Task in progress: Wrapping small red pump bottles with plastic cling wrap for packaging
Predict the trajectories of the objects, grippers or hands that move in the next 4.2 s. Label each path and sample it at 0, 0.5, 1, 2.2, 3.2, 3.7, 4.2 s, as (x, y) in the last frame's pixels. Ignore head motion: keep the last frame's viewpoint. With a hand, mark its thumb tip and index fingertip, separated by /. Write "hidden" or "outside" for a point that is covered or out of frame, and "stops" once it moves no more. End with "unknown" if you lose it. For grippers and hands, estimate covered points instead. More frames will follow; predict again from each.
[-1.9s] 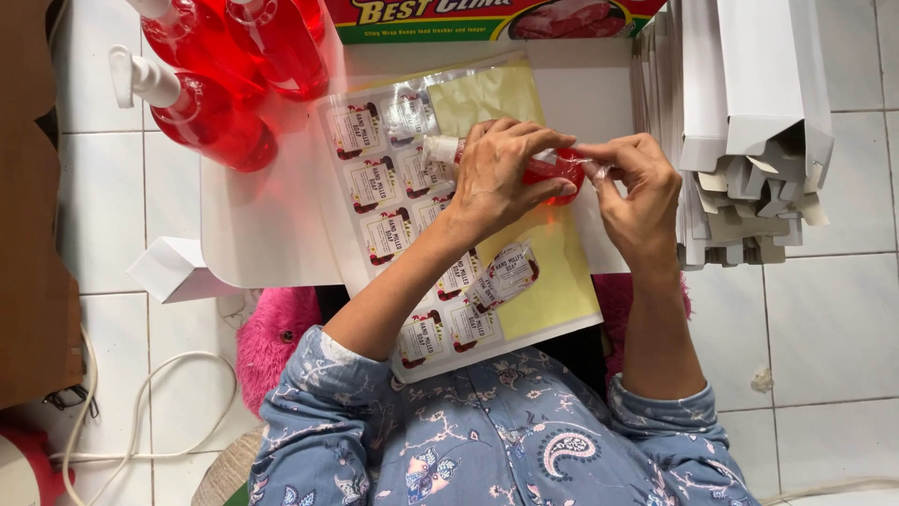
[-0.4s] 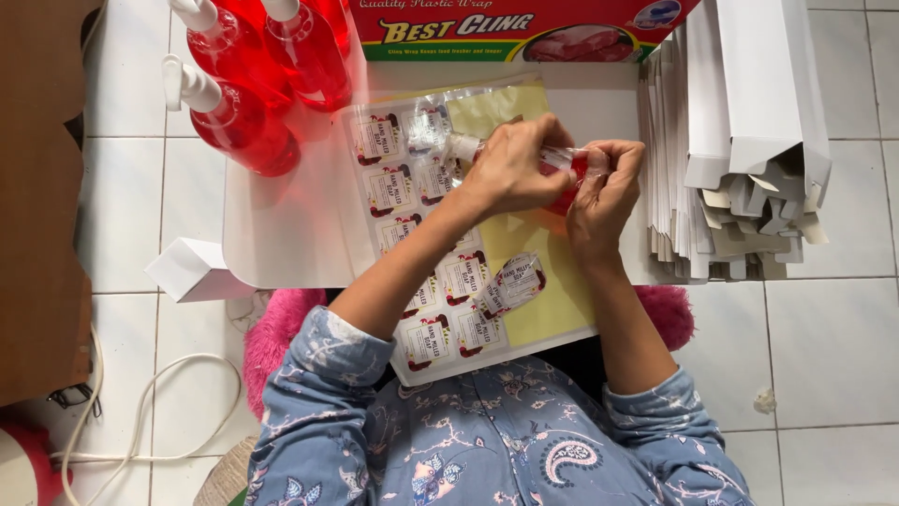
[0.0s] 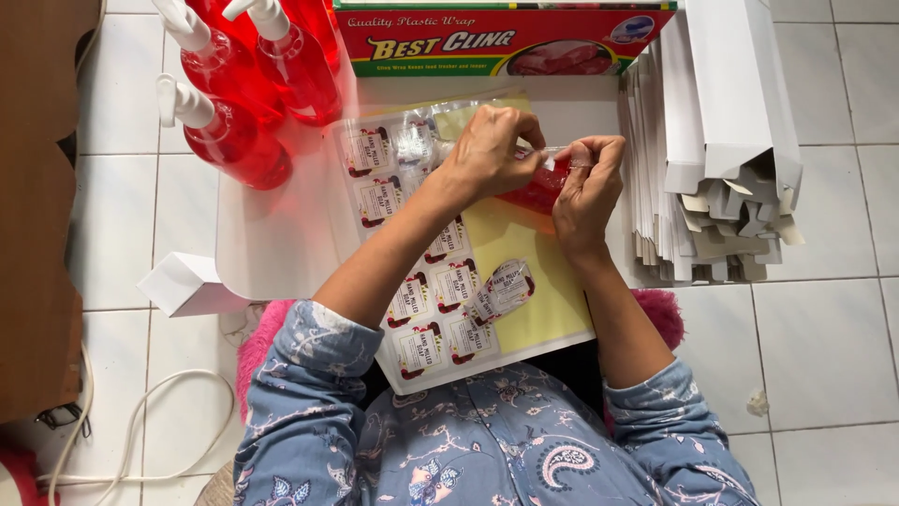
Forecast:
left hand: (539, 153)/(538, 147) (528, 123)/(535, 139) (524, 126)/(526, 117) (484, 104)/(489, 117) (484, 113)/(482, 127) (534, 144)/(545, 131) (504, 109)/(499, 131)

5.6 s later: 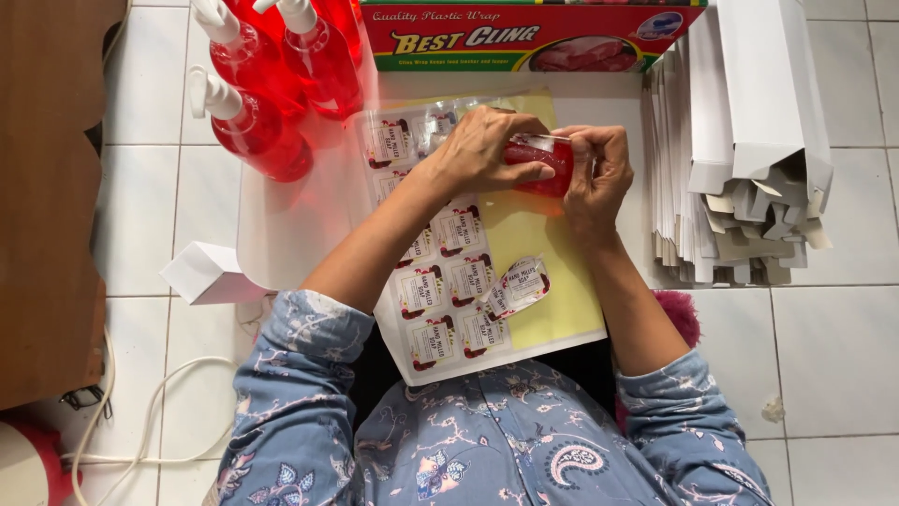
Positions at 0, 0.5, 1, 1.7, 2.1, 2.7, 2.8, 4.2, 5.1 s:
small red pump bottle in cling wrap: (523, 159) (520, 158) (519, 158) (519, 143) (518, 141) (517, 139) (516, 138) (520, 132) (519, 131)
left hand: (542, 161)/(544, 132) (553, 159)/(567, 132) (553, 193)/(589, 138) (552, 180)/(583, 110) (551, 177)/(574, 111) (556, 174)/(572, 117) (555, 174)/(573, 119) (560, 168)/(570, 125) (559, 166)/(569, 126)
right hand: (578, 133)/(569, 143) (570, 164)/(562, 163) (575, 164)/(568, 164) (570, 146)/(571, 131) (575, 142)/(579, 137) (574, 146)/(574, 145) (579, 142)/(577, 144) (574, 138)/(581, 144) (597, 140)/(603, 144)

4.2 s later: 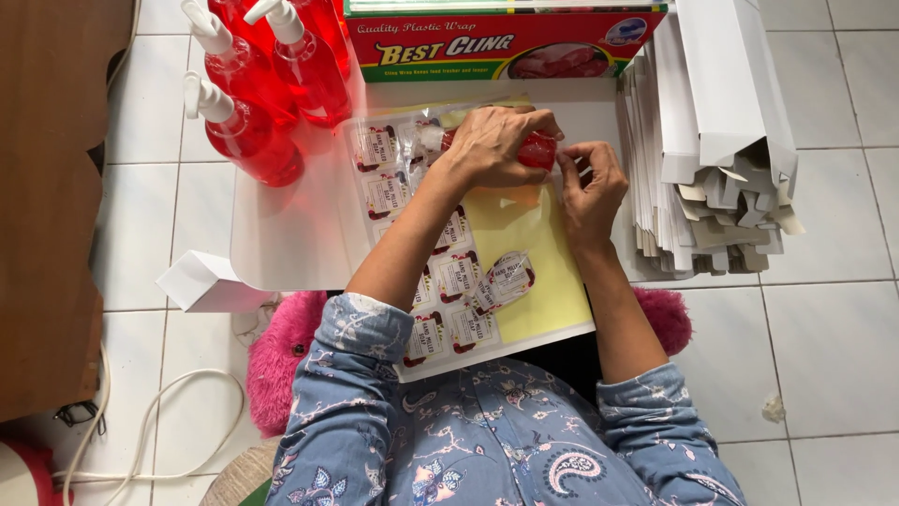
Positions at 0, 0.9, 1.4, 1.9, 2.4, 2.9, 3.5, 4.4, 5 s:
left hand: (545, 178)/(552, 138) (544, 177)/(551, 138) (543, 175)/(553, 137) (544, 175)/(553, 136) (541, 176)/(558, 118) (546, 174)/(550, 134) (545, 174)/(553, 135) (557, 155)/(538, 132) (552, 164)/(530, 137)
right hand: (556, 149)/(563, 155) (579, 151)/(584, 154) (573, 162)/(602, 125) (564, 144)/(562, 141) (562, 143)/(563, 148) (551, 151)/(557, 146) (561, 150)/(556, 153) (554, 176)/(547, 182) (550, 153)/(552, 149)

